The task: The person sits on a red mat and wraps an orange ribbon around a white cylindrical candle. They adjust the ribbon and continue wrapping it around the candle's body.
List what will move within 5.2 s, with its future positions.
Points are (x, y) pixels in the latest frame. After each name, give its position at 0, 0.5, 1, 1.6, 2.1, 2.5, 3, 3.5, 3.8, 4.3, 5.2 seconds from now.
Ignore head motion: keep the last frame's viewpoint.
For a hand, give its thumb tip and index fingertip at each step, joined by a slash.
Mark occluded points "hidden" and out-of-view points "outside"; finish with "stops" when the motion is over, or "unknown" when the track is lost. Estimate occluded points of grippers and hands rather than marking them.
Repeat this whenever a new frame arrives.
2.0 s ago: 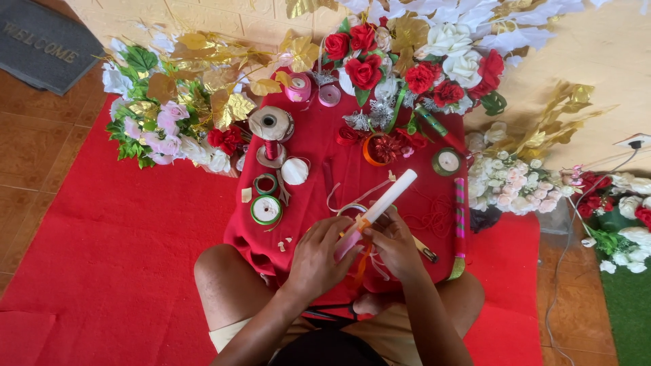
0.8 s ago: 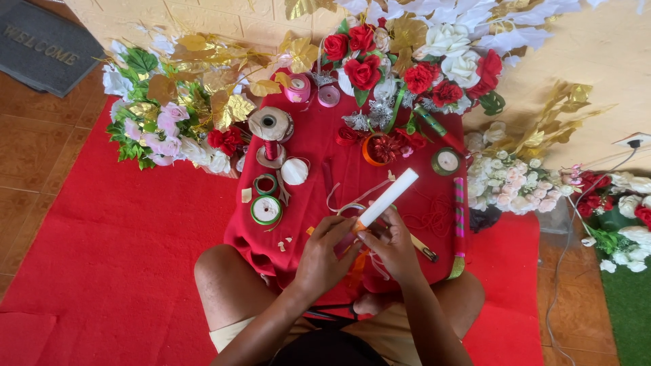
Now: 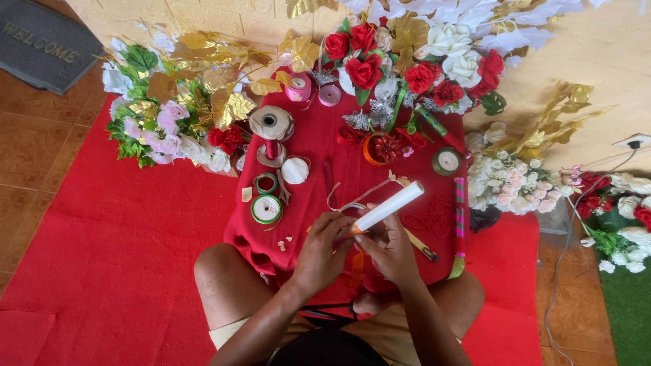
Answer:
white cylindrical candle: (378, 213) (376, 213) (351, 204) (354, 211) (355, 208) (350, 210) (347, 212) (347, 211) (344, 211) (348, 216) (341, 217)
orange ribbon: (356, 233) (355, 233) (348, 229) (353, 234) (354, 235) (355, 235) (351, 238) (351, 241) stops
left hand: (351, 243)/(356, 223) (349, 240)/(355, 221) (346, 236)/(350, 218) (350, 240)/(362, 226) (351, 240)/(366, 224) (352, 242)/(363, 215) (356, 236)/(359, 223) (355, 238)/(358, 223) (352, 234)/(360, 223) (345, 235)/(360, 226) (342, 229)/(357, 222)
right hand: (357, 241)/(369, 207) (356, 241)/(370, 206) (361, 238)/(363, 220) (365, 235)/(365, 226) (364, 237)/(365, 231) (362, 237)/(364, 230) (357, 240)/(360, 232) stops

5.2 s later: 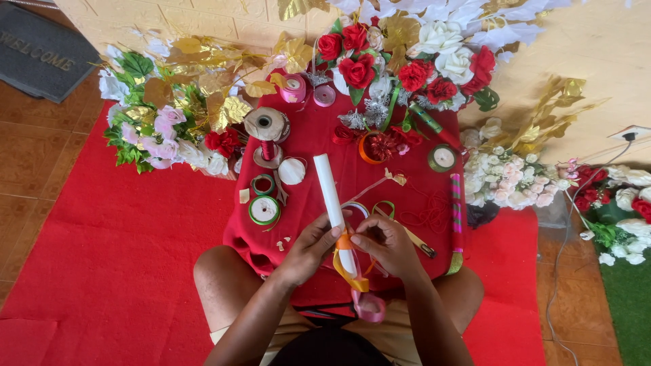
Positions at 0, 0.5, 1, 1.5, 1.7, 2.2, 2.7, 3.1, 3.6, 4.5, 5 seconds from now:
white cylindrical candle: (336, 216) (337, 218) (339, 214) (338, 217) (337, 217) (337, 219) (334, 218) (330, 218) (323, 219) (327, 218) (319, 217)
left hand: (337, 227)/(351, 220) (340, 229)/(355, 224) (337, 227)/(347, 215) (343, 230)/(342, 218) (342, 227)/(342, 218) (335, 221)/(344, 208) (337, 218)/(344, 210) (328, 216)/(341, 214) (326, 209)/(336, 226) (347, 247)/(337, 223) (338, 236)/(334, 216)
right hand: (352, 239)/(356, 234) (352, 239)/(356, 236) (351, 239)/(356, 235) (344, 239)/(350, 236) (342, 241)/(348, 237) (345, 240)/(347, 238) (342, 241)/(347, 240) (343, 242)/(348, 240) (339, 245)/(344, 243) (358, 236)/(362, 238) (361, 260)/(366, 260)

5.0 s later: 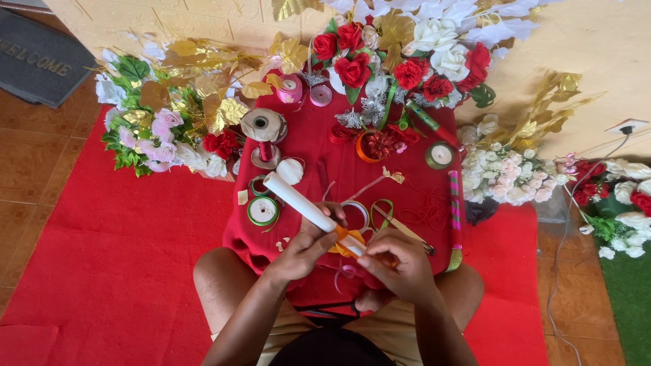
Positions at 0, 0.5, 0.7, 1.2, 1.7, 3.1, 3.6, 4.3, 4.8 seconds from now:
white cylindrical candle: (316, 217) (312, 225) (310, 224) (304, 222) (314, 214) (337, 186) (330, 184) (333, 195) (327, 199)
orange ribbon: (343, 238) (344, 243) (345, 249) (345, 243) (348, 239) (332, 262) (373, 271) (424, 249) (416, 231)
left hand: (336, 235)/(331, 215) (336, 239)/(331, 227) (338, 244)/(333, 230) (333, 237)/(326, 225) (336, 231)/(335, 216) (353, 207)/(356, 189) (350, 203)/(350, 188) (351, 215)/(353, 204) (341, 207)/(343, 213)
right hand: (359, 259)/(364, 259) (369, 274)/(374, 261) (360, 256)/(355, 241) (359, 256)/(356, 251) (362, 256)/(363, 257) (330, 291)/(326, 284) (395, 302)/(389, 296) (463, 262)/(456, 257) (474, 231)/(463, 231)

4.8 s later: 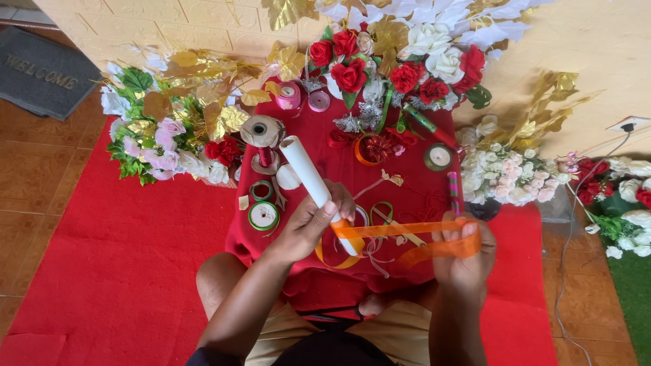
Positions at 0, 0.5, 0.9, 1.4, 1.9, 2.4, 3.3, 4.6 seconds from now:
white cylindrical candle: (321, 197) (319, 193) (322, 188) (316, 190) (322, 196) (316, 191) (326, 197) (335, 192)
orange ribbon: (412, 229) (407, 225) (406, 221) (403, 221) (401, 223) (401, 220) (397, 223) (403, 218)
left hand: (335, 205)/(338, 211) (314, 196)/(330, 185) (311, 191)/(332, 184) (318, 191)/(323, 179) (314, 189)/(336, 168) (307, 181)/(317, 176) (314, 182)/(327, 172) (344, 198)/(334, 156)
right hand: (470, 227)/(458, 227) (452, 221)/(444, 227) (446, 217)/(442, 230) (441, 218)/(438, 233) (437, 218)/(434, 233) (435, 218)/(434, 231) (429, 216)/(426, 229) (440, 211)/(437, 227)

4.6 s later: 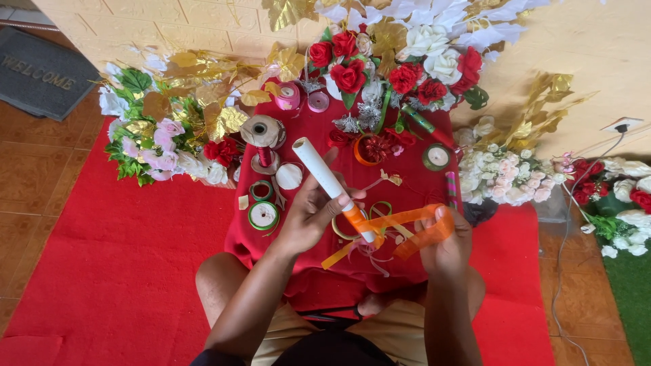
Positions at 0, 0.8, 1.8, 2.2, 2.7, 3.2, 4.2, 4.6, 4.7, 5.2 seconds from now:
orange ribbon: (402, 218) (405, 219) (405, 261) (405, 262) (406, 231) (392, 229) (355, 225) (356, 223) (355, 223) (360, 235)
left hand: (344, 197)/(334, 156) (365, 221)/(361, 174) (366, 222)/(362, 170) (367, 223)/(364, 170) (367, 228)/(365, 172) (365, 251)/(364, 184) (361, 226)/(354, 169) (360, 224)/(353, 167) (360, 224)/(353, 168) (361, 235)/(362, 178)
right hand: (439, 210)/(436, 226) (438, 214)/(436, 228) (429, 265)/(398, 224) (424, 271)/(395, 229) (414, 232)/(406, 225) (411, 218)/(394, 231) (370, 255)/(371, 243) (379, 253)/(370, 244) (378, 258)/(369, 248) (393, 260)/(388, 254)

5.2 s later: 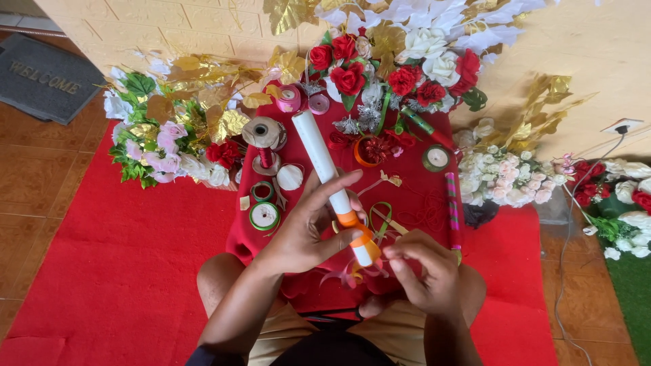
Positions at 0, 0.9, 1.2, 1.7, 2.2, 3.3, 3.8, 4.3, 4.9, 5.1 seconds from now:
white cylindrical candle: (335, 189) (349, 213) (349, 212) (343, 210) (337, 194) (336, 199) (340, 191) (350, 184) stops
orange ribbon: (358, 232) (359, 261) (358, 260) (354, 253) (350, 234) (346, 242) (346, 231) (353, 226) (355, 218) (352, 218)
left hand: (359, 231)/(360, 176) (357, 268)/(373, 205) (354, 265)/(370, 207) (350, 245)/(325, 234) (349, 208)/(321, 204) (337, 211)/(318, 205) (340, 204)/(327, 186) (356, 214)/(348, 176) (362, 225)/(350, 190) (361, 219)/(348, 190)
right hand: (390, 257)/(386, 251) (373, 261)/(382, 258) (365, 260)/(374, 255) (363, 256)/(374, 253) (363, 238)/(372, 239) (359, 246)/(368, 245) (360, 239)/(369, 237) (359, 232)/(369, 230) (358, 231)/(368, 231) (356, 231)/(364, 233)

